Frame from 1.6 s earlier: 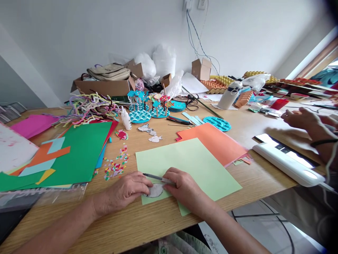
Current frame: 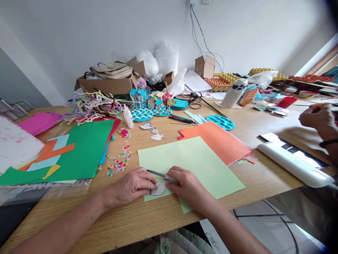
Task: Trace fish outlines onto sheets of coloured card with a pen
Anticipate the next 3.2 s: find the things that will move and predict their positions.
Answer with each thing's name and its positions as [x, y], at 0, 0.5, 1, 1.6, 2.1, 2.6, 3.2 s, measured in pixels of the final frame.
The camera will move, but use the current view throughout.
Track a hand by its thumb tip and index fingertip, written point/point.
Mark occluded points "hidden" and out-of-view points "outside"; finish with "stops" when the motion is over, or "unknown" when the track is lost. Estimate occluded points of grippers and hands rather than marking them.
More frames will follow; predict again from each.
grey pen with black ends: [164, 176] [184, 156] [204, 191] [175, 191] [172, 196] stops
left hand: [152, 191]/[159, 193] [154, 188]/[159, 193] [155, 187]/[158, 194] [155, 188]/[155, 196] stops
right hand: [171, 184]/[167, 185] [189, 166]/[182, 159] [194, 198]/[185, 194] [163, 195]/[157, 198] [160, 197]/[154, 198] [158, 196]/[153, 199] [161, 197]/[155, 199]

